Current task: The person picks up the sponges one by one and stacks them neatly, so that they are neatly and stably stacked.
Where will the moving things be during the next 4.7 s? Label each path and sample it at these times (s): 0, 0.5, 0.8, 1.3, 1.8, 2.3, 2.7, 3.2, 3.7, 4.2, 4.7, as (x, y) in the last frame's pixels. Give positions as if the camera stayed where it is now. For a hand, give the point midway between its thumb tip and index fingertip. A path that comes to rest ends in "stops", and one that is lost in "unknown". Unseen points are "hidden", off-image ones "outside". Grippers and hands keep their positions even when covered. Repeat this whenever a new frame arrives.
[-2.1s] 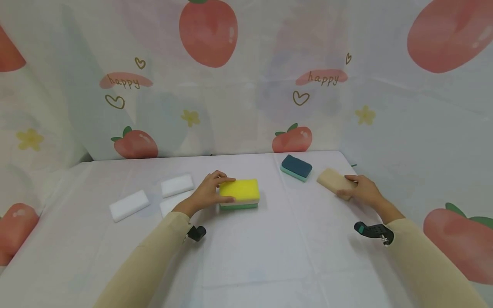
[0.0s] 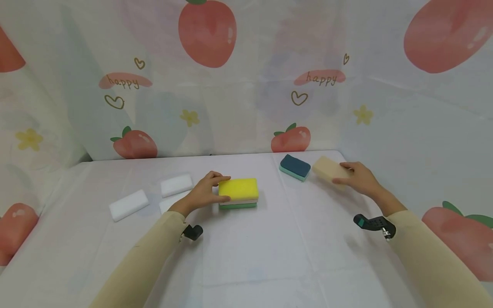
beige sponge: (330, 171) (325, 168) (317, 166) (301, 163) (285, 162) (272, 164) (265, 165) (259, 166) (252, 168) (246, 172) (242, 177)
right hand: (345, 172) (339, 169) (331, 167) (314, 165) (298, 164) (286, 165) (280, 166) (273, 167) (266, 169) (260, 172) (256, 177)

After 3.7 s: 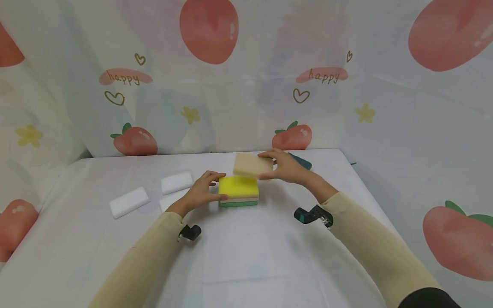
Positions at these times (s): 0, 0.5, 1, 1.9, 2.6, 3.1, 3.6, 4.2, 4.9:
beige sponge: (253, 166) (247, 170) (243, 175) (239, 179) stops
right hand: (267, 167) (261, 170) (257, 175) (253, 178) (252, 180) (252, 180) (252, 180) (254, 179) (265, 178)

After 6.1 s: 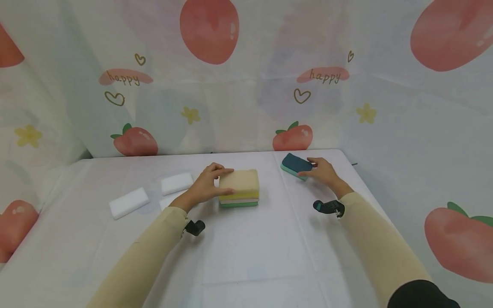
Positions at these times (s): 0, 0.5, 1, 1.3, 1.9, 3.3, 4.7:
blue and green scouring sponge: (297, 166) (297, 166) (297, 165) (298, 165) (295, 165) (277, 158) (256, 162)
right hand: (312, 166) (312, 167) (312, 167) (312, 167) (310, 166) (294, 160) (274, 163)

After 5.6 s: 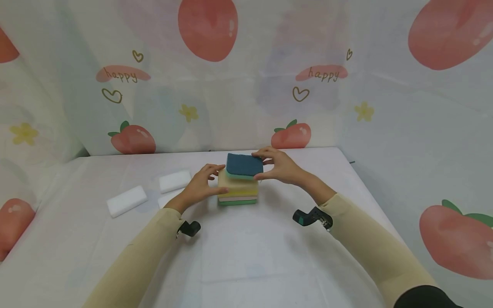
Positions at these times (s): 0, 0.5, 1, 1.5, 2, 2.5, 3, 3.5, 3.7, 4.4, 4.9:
white sponge: (167, 199) (167, 199) (167, 199) (167, 199) (167, 199) (167, 199) (167, 199) (167, 199) (167, 199) (178, 199) (178, 199)

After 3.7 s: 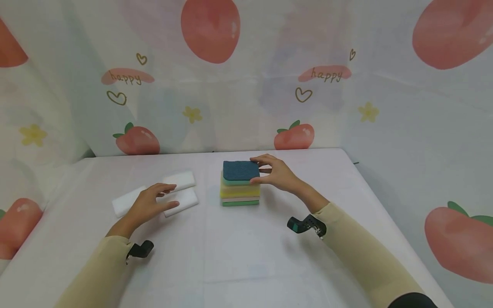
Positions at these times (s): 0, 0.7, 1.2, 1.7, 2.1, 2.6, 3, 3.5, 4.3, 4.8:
white sponge: (180, 202) (180, 200) (180, 200) (180, 200) (180, 199) (179, 196) (179, 193) (182, 186) (190, 174) (196, 168)
left hand: (187, 194) (182, 204) (182, 204) (183, 204) (183, 203) (182, 200) (183, 195) (188, 188) (194, 176) (198, 170)

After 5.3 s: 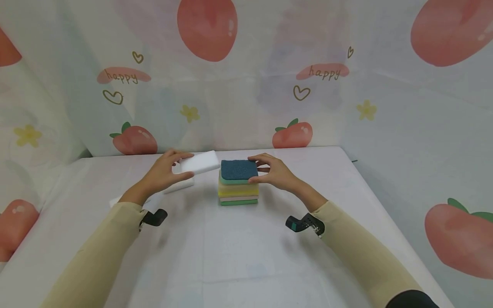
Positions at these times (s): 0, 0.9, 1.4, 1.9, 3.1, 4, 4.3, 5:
white sponge: (200, 163) (219, 162) (226, 162) (233, 164) (239, 166) stops
left hand: (203, 165) (221, 163) (229, 164) (236, 165) (243, 166) (242, 166) (240, 165) (216, 164)

